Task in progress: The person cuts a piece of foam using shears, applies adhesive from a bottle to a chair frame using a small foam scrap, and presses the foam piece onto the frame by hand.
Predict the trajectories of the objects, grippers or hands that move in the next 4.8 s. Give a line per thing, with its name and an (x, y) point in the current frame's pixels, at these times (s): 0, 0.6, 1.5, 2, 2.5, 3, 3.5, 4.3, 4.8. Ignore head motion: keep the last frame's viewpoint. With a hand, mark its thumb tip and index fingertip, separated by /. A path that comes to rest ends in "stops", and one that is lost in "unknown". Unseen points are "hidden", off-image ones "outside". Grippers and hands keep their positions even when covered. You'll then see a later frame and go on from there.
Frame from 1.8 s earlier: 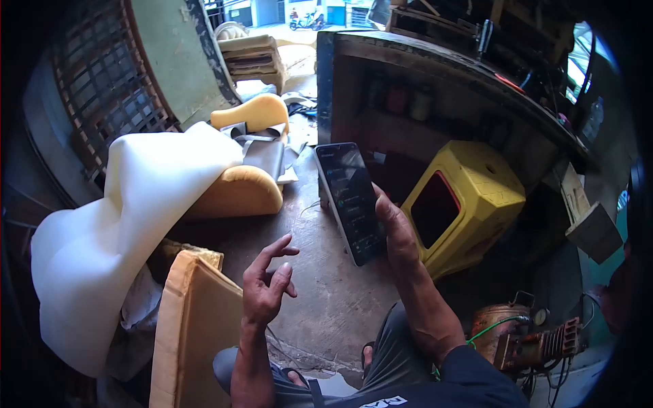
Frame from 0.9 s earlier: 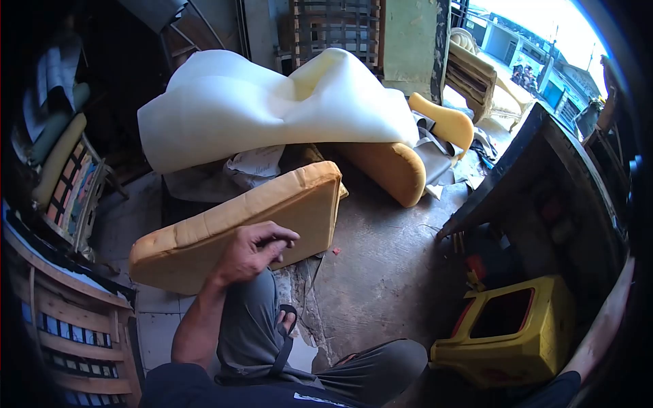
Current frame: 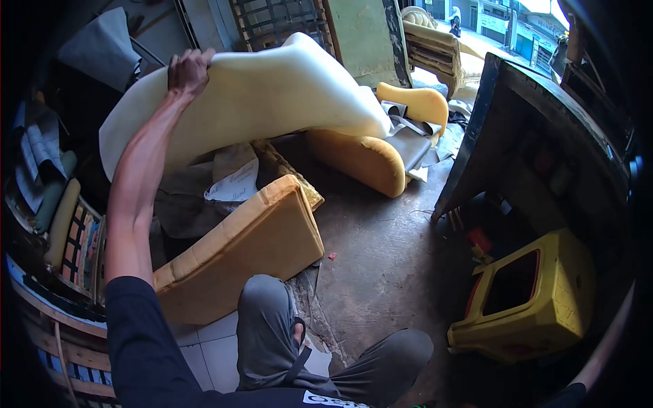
large white foam sheet: (250, 100) (260, 176) (239, 232) (268, 194) (243, 132) (344, 253) (330, 281) (294, 256) (299, 253)
red-handled shears: hidden hidden (351, 224) (367, 166) (409, 6) (557, 238) (435, 354) (334, 322) (344, 289)
left hand: (205, 61)/(209, 57) (141, 188)/(125, 160) (307, 326)/(320, 298) (178, 151)/(182, 157) (94, 135)/(99, 129) (345, 351)/(363, 353) (307, 350)/(319, 345) (300, 355)/(318, 342) (287, 344)/(299, 336)

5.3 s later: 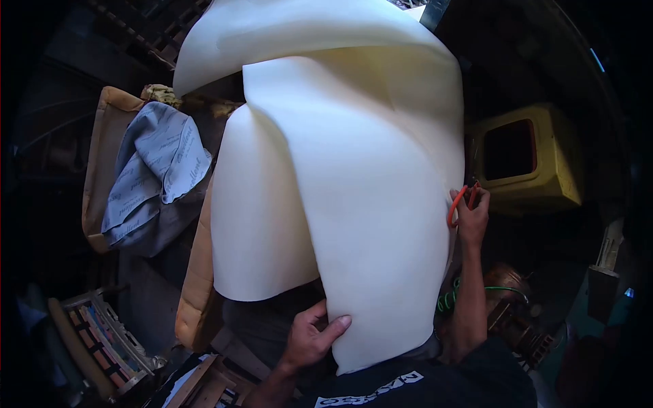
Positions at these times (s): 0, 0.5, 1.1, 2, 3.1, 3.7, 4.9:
large white foam sheet: (337, 168) (296, 62) (215, 37) hidden (174, 55) (124, 61) (146, 79)
red-handled shears: (467, 196) (526, 212) (614, 247) (501, 204) (320, 40) (242, 39) (220, 92)
left hand: (351, 319)/(354, 305) (72, 290)/(97, 255) (213, 400)/(227, 380) unknown
right hand: (454, 187)/(469, 188) (458, 160)/(456, 169) (607, 251)/(600, 251) (473, 200)/(487, 206) (308, 99)/(386, 50) (178, 35)/(305, 61) (169, 96)/(273, 104)

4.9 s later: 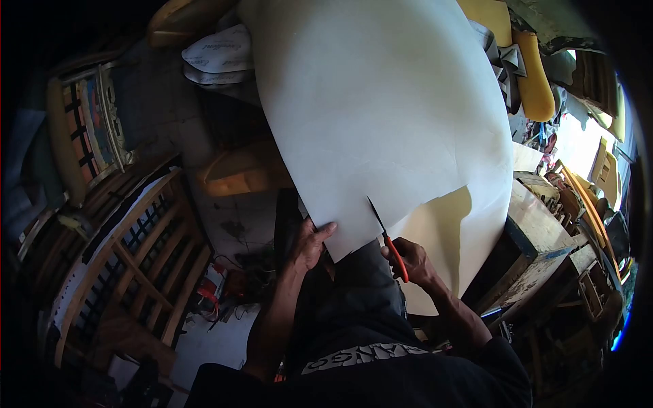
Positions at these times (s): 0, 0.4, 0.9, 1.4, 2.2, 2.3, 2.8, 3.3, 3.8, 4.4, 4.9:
large white foam sheet: (388, 128) (371, 122) (361, 114) (358, 109) (347, 92) (341, 95) (331, 95) (323, 102) (313, 105) (301, 111) (295, 108)
red-handled shears: (388, 240) (382, 221) (371, 207) (361, 194) (365, 188) (365, 184) (345, 173) (340, 169) (337, 174) (312, 150) (320, 147)
left hand: (334, 222)/(335, 210) (336, 232)/(338, 217) (335, 245)/(338, 228) (335, 253)/(339, 238) (281, 136)/(276, 113) (286, 145)/(271, 117) (287, 166)/(261, 138) (293, 174)/(262, 147) (286, 180)/(256, 153) (283, 195)/(260, 165) (232, 131)/(225, 111)
right hand: (382, 244)/(388, 251) (376, 227)/(388, 246) (365, 210)/(376, 227) (351, 202)/(368, 212) (355, 201)/(365, 200) (355, 194)/(361, 193) (339, 185)/(349, 183) (328, 178)/(344, 182) (322, 183)/(337, 182) (299, 161)/(323, 166) (310, 154)/(327, 170)

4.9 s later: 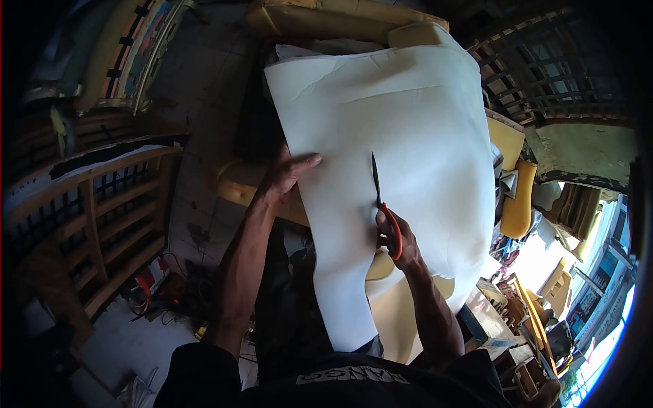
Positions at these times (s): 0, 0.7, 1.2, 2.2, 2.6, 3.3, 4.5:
large white foam sheet: (393, 168) (388, 157) (393, 153) (399, 143) (425, 186) (425, 186) (510, 235)
red-handled shears: (383, 205) (358, 176) (344, 155) (312, 124) (401, 217) (363, 335) (336, 345)
white foam strip: hidden hidden hidden hidden (289, 220) (370, 247) hidden
left hand: (321, 153)/(314, 129) (297, 174)/(296, 146) (292, 195)/(290, 159) (266, 231)/(269, 199) (273, 209)/(284, 196) (394, 223)/(381, 209) (611, 258)/(607, 257)
right hand: (380, 208)/(373, 225) (358, 180)/(359, 201) (341, 160)/(340, 178) (307, 124)/(306, 146) (389, 227)/(390, 225) (361, 331)/(355, 335) (339, 340)/(330, 344)

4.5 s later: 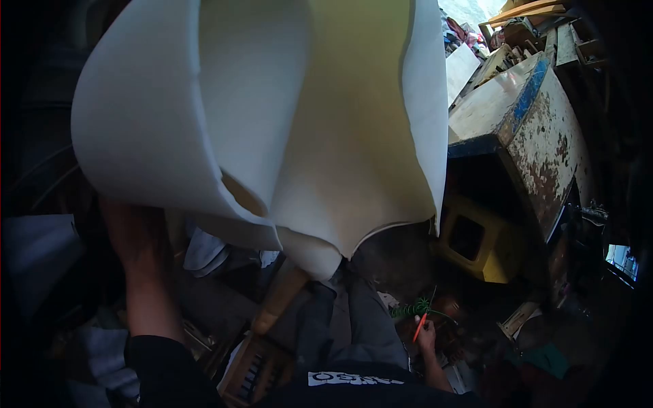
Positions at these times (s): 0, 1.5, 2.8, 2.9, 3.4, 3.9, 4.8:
large white foam sheet: (291, 128) (283, 80) stops
red-handled shears: (423, 318) (540, 163) hidden hidden hidden hidden hidden
white foam strip: hidden (351, 101) (278, 367) (266, 373) (234, 331) (244, 321) (253, 311)
left hand: outside (349, 113)/(345, 98) (245, 362)/(244, 357) (248, 358)/(249, 354) (255, 317)/(258, 313) (267, 301)/(263, 300) (269, 294)/(266, 292)
right hand: (416, 315)/(421, 322) (542, 173)/(549, 169) (264, 389)/(251, 374) (271, 388)/(258, 372) (218, 355)/(213, 345) (238, 345)/(233, 337) (248, 348)/(236, 334)

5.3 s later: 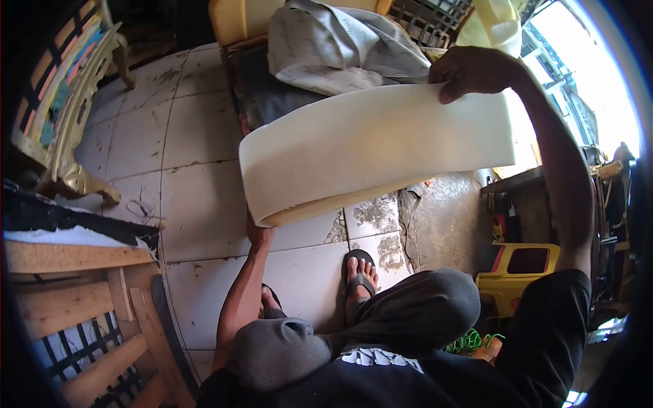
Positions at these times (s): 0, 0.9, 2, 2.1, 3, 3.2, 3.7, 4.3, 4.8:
white foam strip: (377, 143) (342, 153) (342, 157) (332, 150) (302, 142) (273, 169) (272, 185) (284, 187) (329, 177)
left hand: (272, 210)/(264, 201) (266, 217)/(257, 204) (257, 177)/(244, 166) (244, 179)/(226, 147) (256, 187)/(264, 159) (256, 194)/(267, 162) (246, 188)/(271, 186) (245, 188)/(270, 181) (252, 207)/(263, 189)
right hand: (446, 99)/(437, 82) (445, 123)/(461, 115) (320, 210)/(311, 127) (314, 207)/(299, 126) (292, 182)/(279, 127) (287, 189)/(281, 146) (300, 176)/(284, 167) (273, 189)/(278, 145) (409, 128)/(399, 108)

